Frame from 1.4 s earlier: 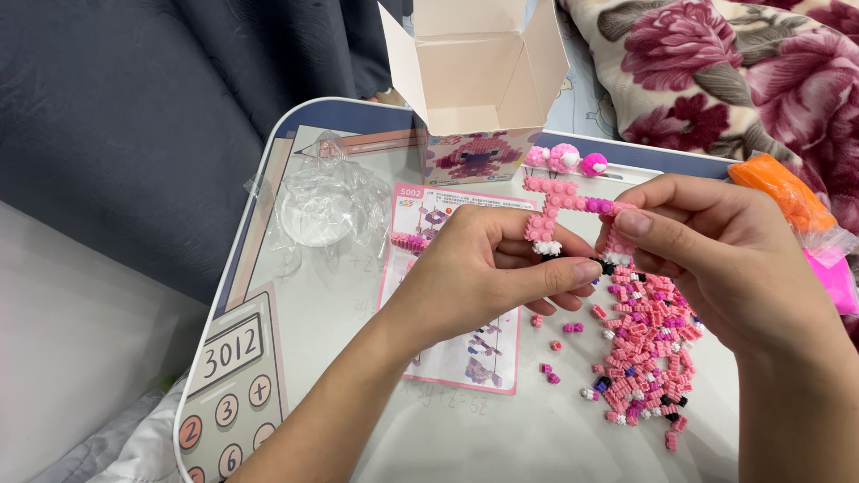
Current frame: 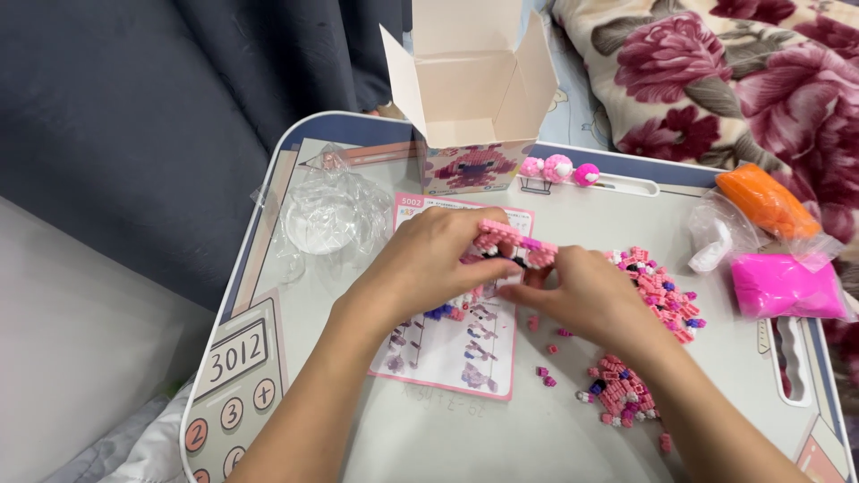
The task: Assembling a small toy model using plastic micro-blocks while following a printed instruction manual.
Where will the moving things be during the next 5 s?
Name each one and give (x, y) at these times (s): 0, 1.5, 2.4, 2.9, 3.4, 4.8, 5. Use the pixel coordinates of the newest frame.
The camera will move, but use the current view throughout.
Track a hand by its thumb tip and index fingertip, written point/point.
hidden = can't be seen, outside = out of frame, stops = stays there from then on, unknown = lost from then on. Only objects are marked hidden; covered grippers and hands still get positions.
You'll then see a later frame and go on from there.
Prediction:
pink micro-block open frame piece: (515, 250) (446, 226) (362, 87) (440, 88) (432, 83) stops
pink-bordered instruction sheet: (452, 295) (655, 131) (682, 82) (663, 103) (690, 72) stops
pink, magenta and blue block assembly: (450, 298) (424, 305) (445, 238) stops
left hand: (510, 272)/(506, 257) (459, 241)/(455, 225) (408, 37)/(410, 139) (551, 100)/(531, 51) (547, 119)/(528, 101) (549, 123)/(522, 120) (549, 123)/(522, 120)
right hand: (504, 299)/(530, 307) (720, 137)/(720, 148) (733, 98)/(742, 101) (732, 93)/(716, 98) (757, 118)/(751, 96) (761, 135)/(770, 111) (763, 135)/(772, 111)

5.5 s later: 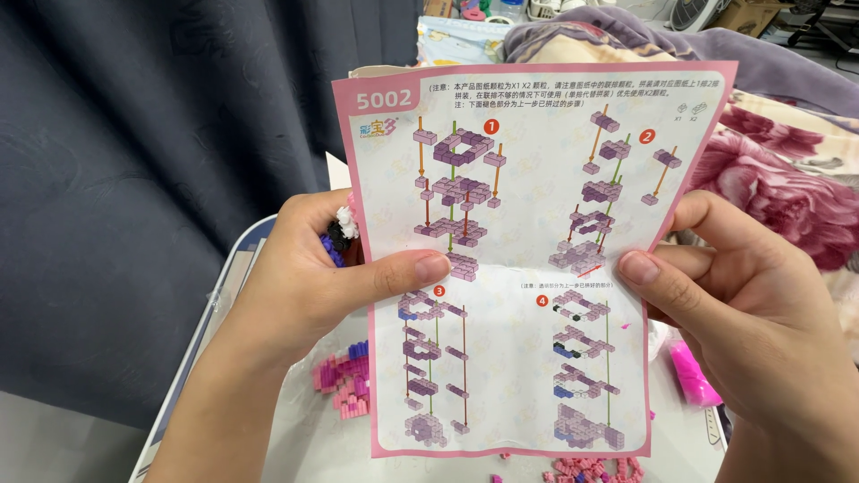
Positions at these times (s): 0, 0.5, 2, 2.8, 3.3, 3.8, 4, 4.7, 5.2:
pink micro-block open frame piece: (342, 233) (342, 235) (340, 222) (317, 179) (456, 258) (478, 281) (505, 293) (537, 270) (529, 268)
pink-bordered instruction sheet: (515, 266) (517, 267) (525, 267) (524, 266) (479, 328) (481, 364) stops
left hand: (445, 267)/(429, 253) (444, 268)/(432, 252) (434, 257)/(405, 263) (372, 200)/(369, 182) (475, 271)/(476, 263) (477, 266)/(485, 272) (506, 270)/(515, 281) (559, 274)/(552, 246) (571, 286)/(552, 256)
right hand: (639, 261)/(643, 245) (642, 260)/(653, 244) (637, 264)/(648, 246) (630, 256)/(632, 237) (519, 298)/(526, 303) (527, 316)/(539, 304) (565, 293)/(563, 262) (575, 310)/(586, 332) (572, 309)/(581, 335)

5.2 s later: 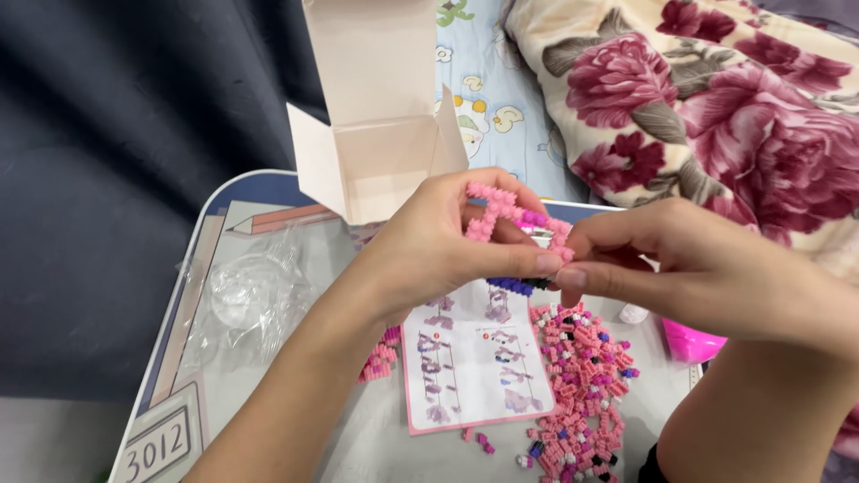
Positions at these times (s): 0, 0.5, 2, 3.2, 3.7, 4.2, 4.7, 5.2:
pink micro-block open frame piece: (518, 239) (526, 246) (455, 345) (457, 369) (461, 390) (472, 374) (473, 379) (480, 384)
pink-bordered instruction sheet: (470, 329) (470, 329) (470, 329) (463, 346) (460, 352) stops
left hand: (562, 266)/(543, 228) (574, 300)/(555, 245) (479, 385)/(486, 325) (479, 396)/(484, 372) (484, 402)/(429, 412) (486, 406)/(448, 421) (490, 429)/(493, 387) (498, 421)/(490, 393)
right hand: (564, 281)/(572, 306) (573, 291)/(568, 313) (582, 328)/(570, 322) (501, 410)/(530, 414) (501, 412)/(529, 415) (517, 393)/(532, 397) (523, 379)/(515, 362) (510, 386)/(509, 389)

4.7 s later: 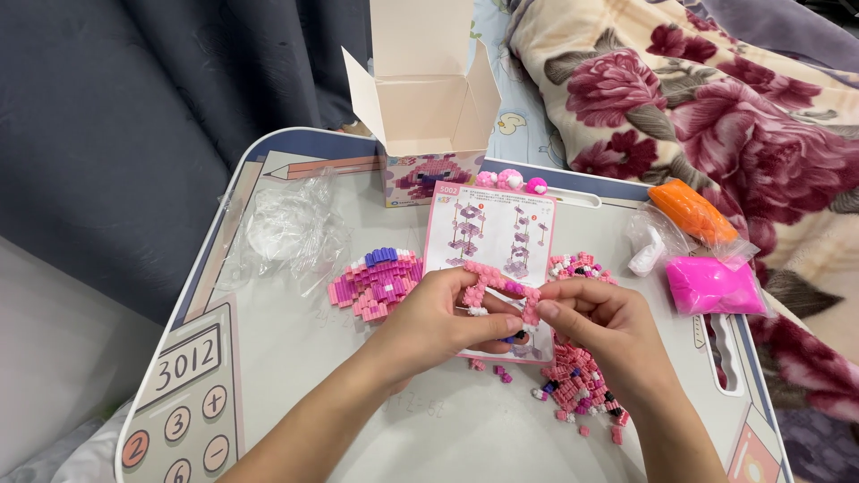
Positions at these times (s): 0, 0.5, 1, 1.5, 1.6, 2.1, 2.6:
pink micro-block open frame piece: (499, 301) (505, 306) (498, 283) (494, 280) stops
left hand: (523, 323)/(521, 299) (527, 324)/(517, 307) (519, 306)/(513, 280) (518, 299)/(514, 275) (518, 301)/(514, 277) (517, 298)/(513, 277) (515, 290)/(512, 275)
right hand: (543, 308)/(535, 297) (532, 313)/(530, 319) (574, 271)/(559, 260) (577, 289)/(563, 257) (576, 289)/(562, 261) (576, 283)/(560, 270) (583, 288)/(571, 259)

